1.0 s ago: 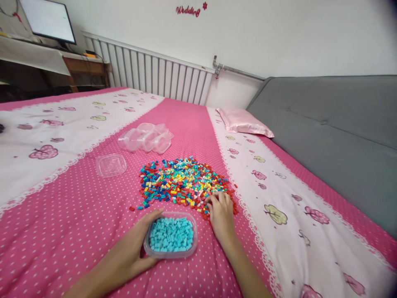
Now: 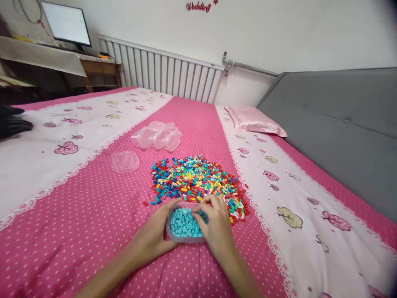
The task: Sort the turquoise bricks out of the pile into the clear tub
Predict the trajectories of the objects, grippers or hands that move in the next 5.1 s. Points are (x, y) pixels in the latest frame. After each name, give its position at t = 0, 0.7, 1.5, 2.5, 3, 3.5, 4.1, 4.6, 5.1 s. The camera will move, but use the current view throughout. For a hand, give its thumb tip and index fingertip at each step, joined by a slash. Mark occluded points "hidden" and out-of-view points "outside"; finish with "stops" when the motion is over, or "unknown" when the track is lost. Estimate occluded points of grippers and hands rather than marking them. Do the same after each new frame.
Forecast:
right hand: (195, 213)/(193, 212) (196, 208)/(191, 210) (214, 198)/(211, 193) (214, 201)/(212, 197) (215, 200)/(213, 196) (202, 212)/(193, 208) (201, 211)/(195, 210) (162, 247)/(172, 210) (175, 245)/(177, 216)

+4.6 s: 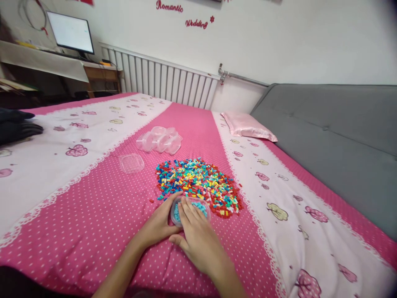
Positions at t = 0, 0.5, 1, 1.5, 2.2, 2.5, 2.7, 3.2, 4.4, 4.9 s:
clear tub of turquoise bricks: (189, 213) (189, 213) (189, 212) (184, 209) (185, 208) (188, 208) (188, 198) (189, 201) (194, 202) (195, 204)
left hand: (184, 225)/(181, 194) (185, 225)/(181, 194) (186, 224)/(182, 193) (182, 217)/(179, 192) (182, 215)/(181, 192) (183, 216)/(181, 190) (184, 206)/(181, 185) (182, 210)/(180, 185) (185, 212)/(186, 189) (185, 214)/(187, 189)
right hand: (170, 233)/(178, 203) (181, 231)/(181, 208) (186, 223)/(185, 216) (193, 205)/(188, 204) (190, 206)/(188, 211) (215, 186)/(207, 190) (215, 174)/(216, 169) (212, 192)/(210, 193) (215, 188)/(213, 187) (200, 194)/(198, 191)

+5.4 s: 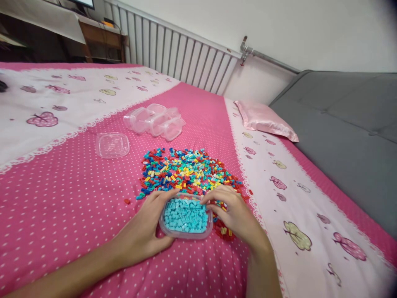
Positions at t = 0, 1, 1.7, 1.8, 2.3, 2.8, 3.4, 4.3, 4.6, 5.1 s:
right hand: (207, 206)/(201, 206) (194, 211)/(197, 214) (217, 189)/(212, 191) (240, 178)/(234, 179) (220, 196)/(220, 196) (220, 198)/(218, 196) (218, 197)/(219, 195) (220, 199)/(219, 198) (220, 196)/(219, 194) (184, 209)/(185, 207)

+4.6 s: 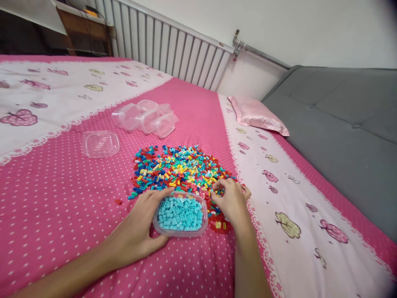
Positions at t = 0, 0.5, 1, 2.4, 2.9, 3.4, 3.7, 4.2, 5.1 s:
right hand: (214, 192)/(213, 191) (178, 207)/(178, 205) (167, 217)/(165, 215) (218, 185)/(214, 186) (215, 185)/(212, 186) (214, 187)/(211, 186) (212, 186)/(210, 184) (214, 184)/(212, 185) (203, 182)/(204, 186)

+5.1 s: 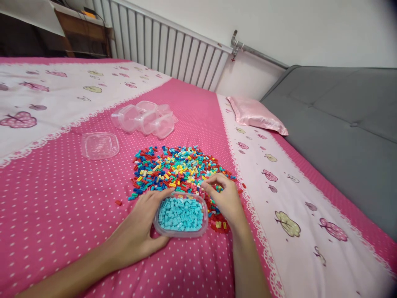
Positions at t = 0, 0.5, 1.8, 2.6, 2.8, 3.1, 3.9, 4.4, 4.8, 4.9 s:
small turquoise brick: (202, 183) (165, 215) hidden hidden hidden hidden hidden hidden hidden hidden
small turquoise brick: hidden hidden hidden hidden hidden hidden hidden hidden (203, 177) (193, 195)
right hand: (203, 182)/(204, 186) (165, 218)/(166, 213) (166, 220)/(169, 219) (219, 174)/(213, 175) (212, 174)/(207, 168) (203, 183)/(194, 180) (203, 184)/(201, 182) (204, 180)/(200, 177) (204, 178)/(201, 175) (192, 194)/(189, 192)

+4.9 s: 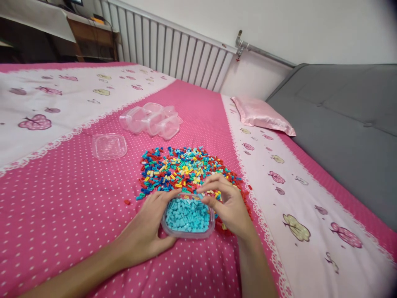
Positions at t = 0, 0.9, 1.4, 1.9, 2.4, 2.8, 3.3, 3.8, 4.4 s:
clear tub of turquoise bricks: (188, 215) (187, 216) (187, 216) (187, 215) (185, 213) (184, 212) (185, 222) (198, 256) (196, 241)
left hand: (171, 227)/(181, 193) (173, 228)/(181, 196) (172, 229)/(181, 195) (172, 226)/(181, 193) (173, 221)/(177, 190) (174, 221)/(177, 190) (172, 230)/(172, 198) (187, 278)/(195, 229) (179, 259)/(189, 214)
right hand: (199, 194)/(196, 193) (176, 219)/(175, 222) (186, 210)/(179, 220) (242, 175)/(237, 172) (240, 201)/(235, 200) (250, 188)/(244, 188) (245, 187)/(240, 186) (242, 187)/(237, 186) (235, 187)/(232, 186)

